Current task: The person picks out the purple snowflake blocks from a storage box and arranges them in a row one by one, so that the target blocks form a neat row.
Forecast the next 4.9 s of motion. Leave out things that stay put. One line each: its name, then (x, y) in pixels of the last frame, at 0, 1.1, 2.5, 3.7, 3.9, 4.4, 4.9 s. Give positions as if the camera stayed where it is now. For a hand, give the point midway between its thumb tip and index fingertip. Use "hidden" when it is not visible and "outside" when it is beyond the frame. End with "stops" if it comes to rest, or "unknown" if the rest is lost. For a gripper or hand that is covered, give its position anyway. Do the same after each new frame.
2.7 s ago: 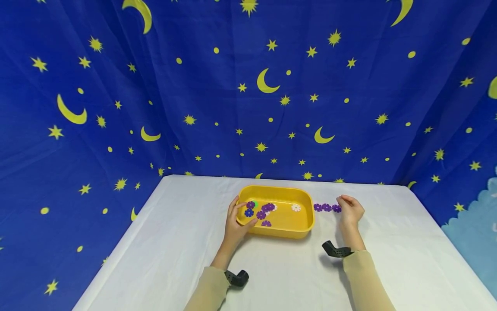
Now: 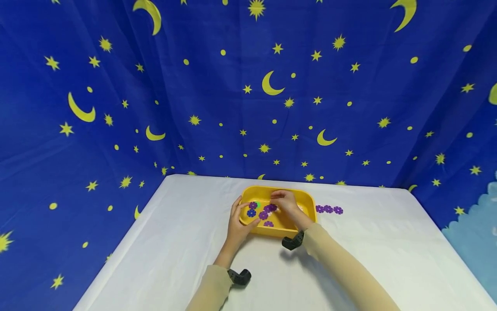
purple snowflake block: (273, 207) hidden (273, 203) (289, 199) (294, 198) (304, 197) (323, 196)
right hand: (269, 198) (266, 205) (269, 200) (286, 194) (292, 194) (304, 194) (321, 194)

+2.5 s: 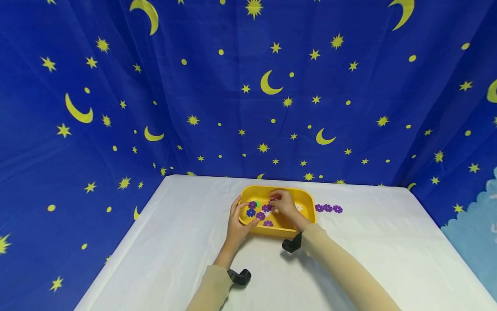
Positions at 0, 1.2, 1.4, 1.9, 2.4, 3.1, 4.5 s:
purple snowflake block: (273, 203) (288, 198) (293, 198) (303, 197) (322, 195) (337, 199) (347, 208)
right hand: (268, 199) (286, 193) (292, 194) (303, 193) (321, 193) (337, 198) (354, 204)

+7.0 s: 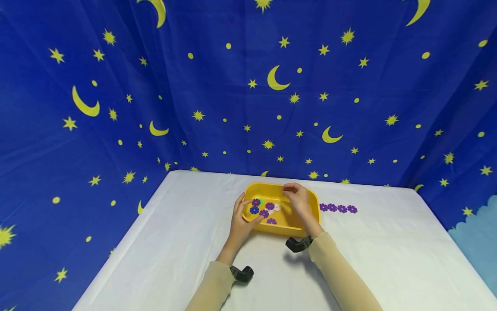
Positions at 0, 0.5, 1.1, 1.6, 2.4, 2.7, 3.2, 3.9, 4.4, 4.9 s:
purple snowflake block: (269, 206) (269, 206) (269, 206) (269, 206) (271, 203) (271, 199) (275, 192) (289, 189) (304, 189) (321, 189)
right hand: (282, 189) (271, 196) (269, 199) (267, 205) (267, 205) (267, 200) (271, 191) (288, 188) (304, 188) (322, 189)

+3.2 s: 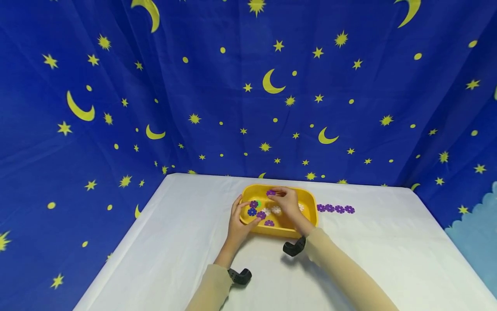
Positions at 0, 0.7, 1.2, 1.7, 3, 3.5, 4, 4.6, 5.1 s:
purple snowflake block: (272, 194) (286, 190) (301, 190) (318, 190) (353, 202) (359, 206) (360, 209) (360, 209) hidden
right hand: (268, 193) (285, 189) (301, 189) (319, 190) (356, 202) (362, 206) (366, 206) (364, 204) (354, 199)

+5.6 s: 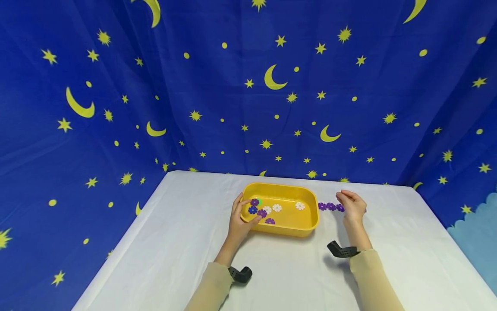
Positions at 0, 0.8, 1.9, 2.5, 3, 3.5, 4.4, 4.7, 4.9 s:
purple snowflake block: (262, 213) (262, 213) (262, 213) (262, 213) (262, 213) (262, 212) (264, 204) (270, 200) (276, 197)
right hand: (338, 192) (305, 188) (269, 198) (260, 204) (257, 213) (256, 214) (259, 202) (264, 197) (271, 194)

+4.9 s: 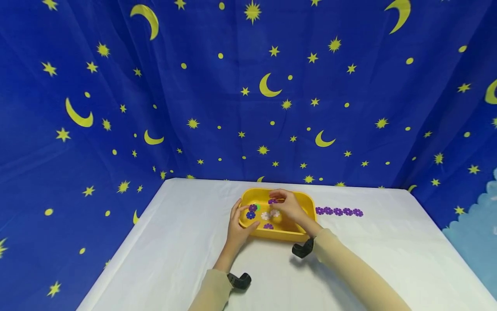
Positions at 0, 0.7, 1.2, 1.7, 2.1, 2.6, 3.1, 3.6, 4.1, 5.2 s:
purple snowflake block: (273, 201) (297, 192) (320, 187) (345, 190) (355, 196) (364, 203) (368, 209) (368, 212) hidden (368, 212)
right hand: (268, 199) (293, 190) (316, 184) (342, 189) (354, 194) (363, 201) (366, 208) (369, 206) (356, 195) (300, 191)

